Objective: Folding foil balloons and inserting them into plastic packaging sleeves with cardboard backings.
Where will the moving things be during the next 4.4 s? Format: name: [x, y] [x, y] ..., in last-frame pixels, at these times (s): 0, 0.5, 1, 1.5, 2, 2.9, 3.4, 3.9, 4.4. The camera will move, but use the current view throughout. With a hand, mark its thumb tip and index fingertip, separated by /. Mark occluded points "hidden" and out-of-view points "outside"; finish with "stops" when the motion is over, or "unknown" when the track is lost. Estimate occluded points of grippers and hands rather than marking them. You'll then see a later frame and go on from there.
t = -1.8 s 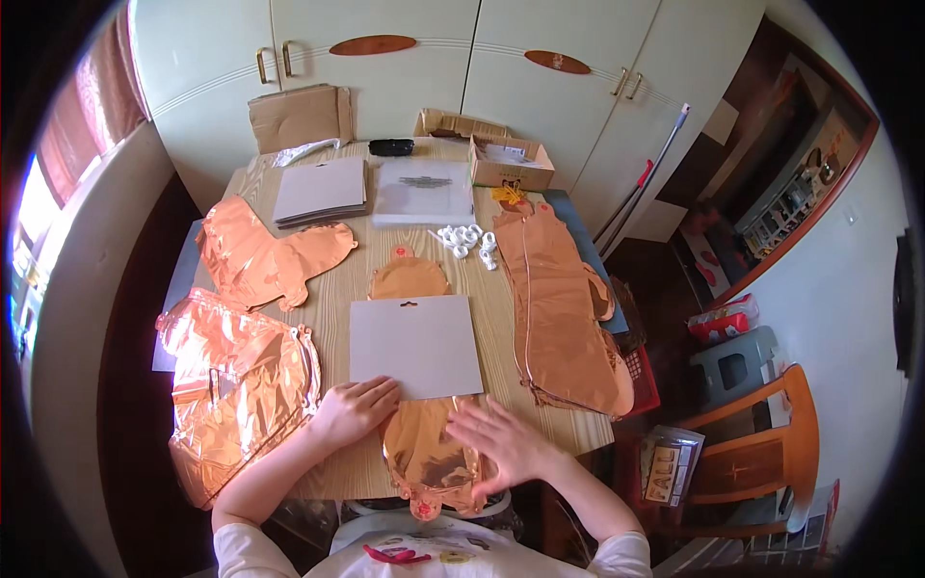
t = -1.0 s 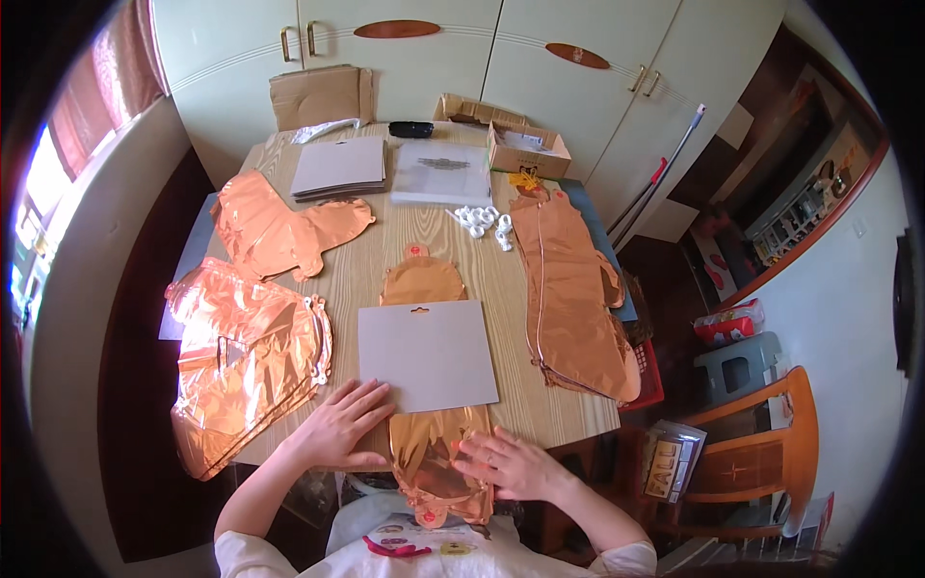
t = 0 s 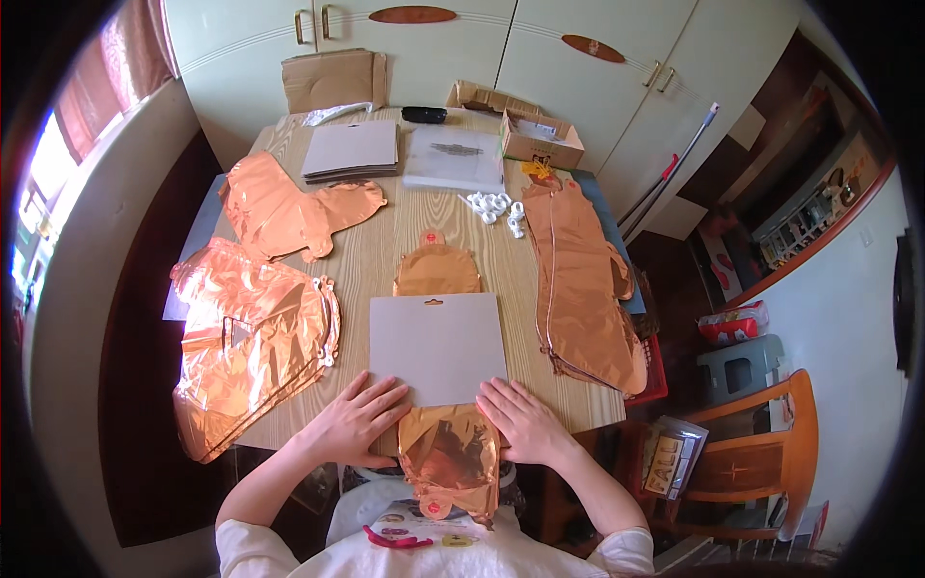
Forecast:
gray cardboard backing with hang hole: [438, 350] [434, 358] [440, 358] [440, 361] [438, 364] [437, 362] [379, 351] stops
rose gold foil balloon: [445, 425] [447, 433] [446, 432] [448, 433] [444, 359] [440, 353] [437, 348] stops
left hand: [394, 461]/[406, 404] [396, 462]/[406, 405] [394, 461]/[412, 411] [400, 453]/[411, 417] [398, 414]/[392, 411] [402, 396]/[394, 393] [452, 447]/[442, 410] [464, 469]/[435, 398] [478, 467]/[466, 394]
right hand: [490, 447]/[480, 397] [491, 444]/[471, 412] [494, 436]/[487, 396] [491, 436]/[481, 406] [477, 413]/[491, 387] [468, 386]/[488, 372] [463, 383]/[471, 341] [464, 381]/[468, 341] [472, 411]/[496, 354]

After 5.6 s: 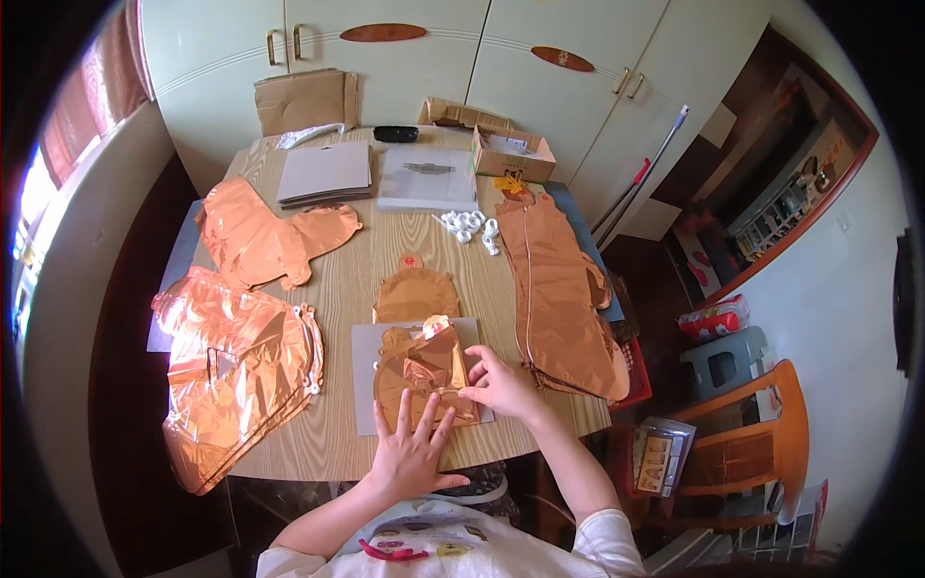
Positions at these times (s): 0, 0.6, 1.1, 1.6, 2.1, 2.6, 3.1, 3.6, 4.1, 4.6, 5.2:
gray cardboard backing with hang hole: [364, 376] [364, 376] [364, 376] [364, 376] [364, 376] [364, 376] [364, 376] [419, 393] [520, 294] [526, 276] [514, 313]
right hand: [461, 394]/[469, 351] [454, 368]/[457, 327] [443, 341]/[440, 312] [432, 356]/[439, 318] [439, 364]/[441, 328] [457, 437]/[472, 378] [454, 393]/[470, 351] [453, 340]/[463, 331] [572, 267]/[576, 252] [591, 279]/[597, 259] [402, 342]/[409, 337]

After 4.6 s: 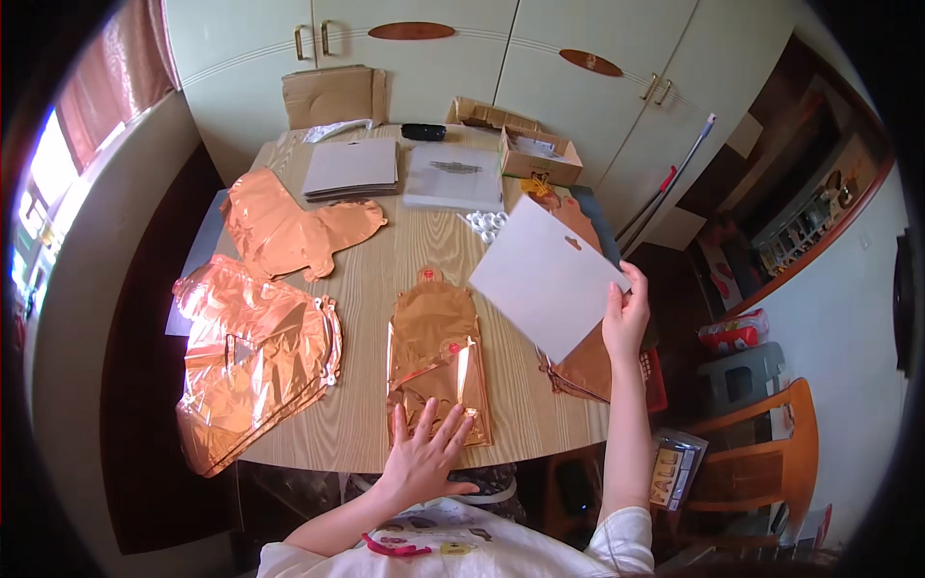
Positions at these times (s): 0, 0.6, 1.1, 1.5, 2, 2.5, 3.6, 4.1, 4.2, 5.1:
gray cardboard backing with hang hole: [549, 279] [535, 315] [535, 315] [535, 315] [535, 315] [535, 315] [480, 366] [417, 452] [417, 453] [439, 427]
rose gold foil balloon: [435, 364] [436, 367] [444, 369] [443, 370] [438, 368] [441, 371] [398, 349] [436, 356] [436, 355] [436, 342]
right hand: [613, 285]/[621, 266] [422, 338]/[429, 333] [394, 342]/[403, 339] [389, 341]/[399, 340] [394, 396]/[394, 325] [389, 320]/[407, 279] [523, 316]/[507, 302] [457, 353]/[471, 342] [463, 346]/[479, 339] [471, 349]/[477, 351]

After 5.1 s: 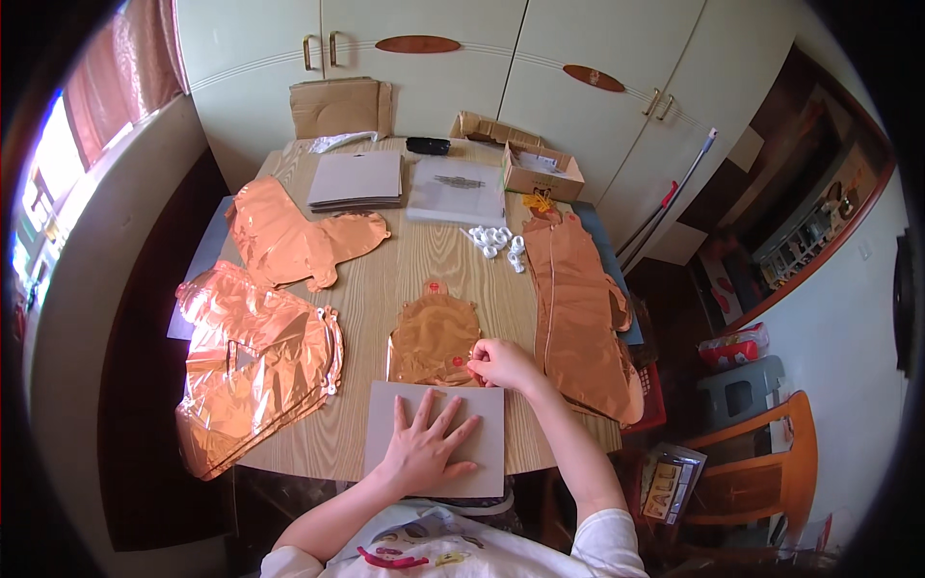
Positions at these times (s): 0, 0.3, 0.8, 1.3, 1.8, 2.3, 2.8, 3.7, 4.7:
rose gold foil balloon: [435, 355] [436, 354] [436, 346] [438, 348] [438, 347] [428, 356] [438, 399] [447, 409] [440, 411]
right hand: [470, 363]/[475, 365] [476, 363]/[483, 359] [477, 365]/[482, 355] [458, 339]/[474, 311] [466, 370]/[483, 363] [460, 373]/[453, 365] [469, 419]/[459, 413] [467, 432]/[455, 424] [450, 421]/[451, 383]

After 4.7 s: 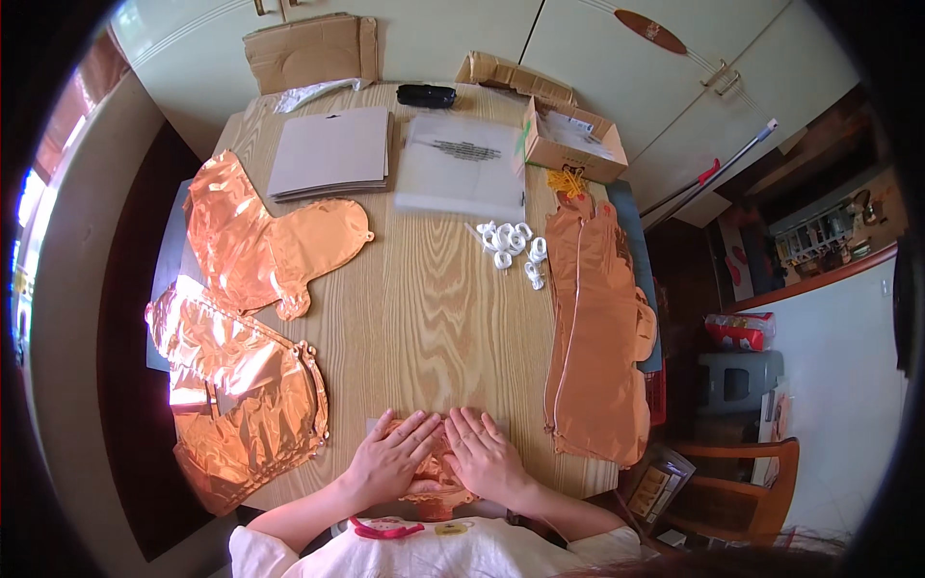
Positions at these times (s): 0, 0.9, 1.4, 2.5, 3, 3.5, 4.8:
left hand: [441, 483]/[436, 426] [419, 490]/[392, 425] [423, 452]/[422, 406] [442, 443]/[468, 408] [445, 440]/[467, 406] [445, 440]/[468, 405] [452, 481]/[455, 412]
right hand: [447, 457]/[449, 419] [456, 470]/[468, 424] [449, 481]/[470, 418] [446, 479]/[447, 464] [434, 486]/[443, 476] [441, 481]/[441, 473] [462, 459]/[471, 418]

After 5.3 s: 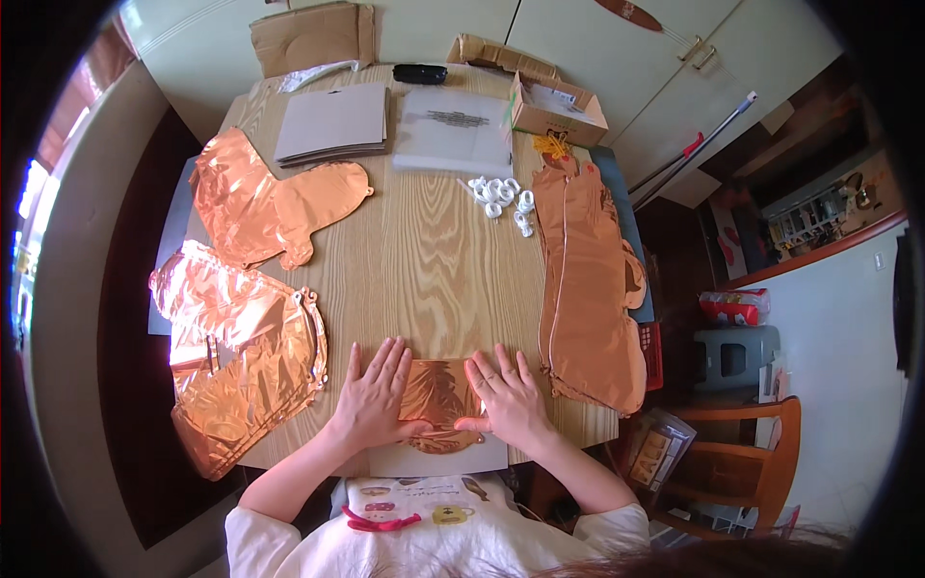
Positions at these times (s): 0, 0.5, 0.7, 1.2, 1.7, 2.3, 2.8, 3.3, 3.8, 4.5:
left hand: [429, 424]/[403, 349] [447, 413]/[449, 357] [448, 407]/[459, 360] [447, 402]/[459, 358] unknown
right hand: [457, 425]/[472, 360] [459, 420]/[469, 356] [459, 425]/[468, 378] [454, 443]/[450, 429] [450, 420]/[450, 413] [437, 444]/[434, 419] [424, 451]/[431, 419] [448, 452]/[459, 428] [450, 393]/[459, 365] [438, 427]/[458, 365]

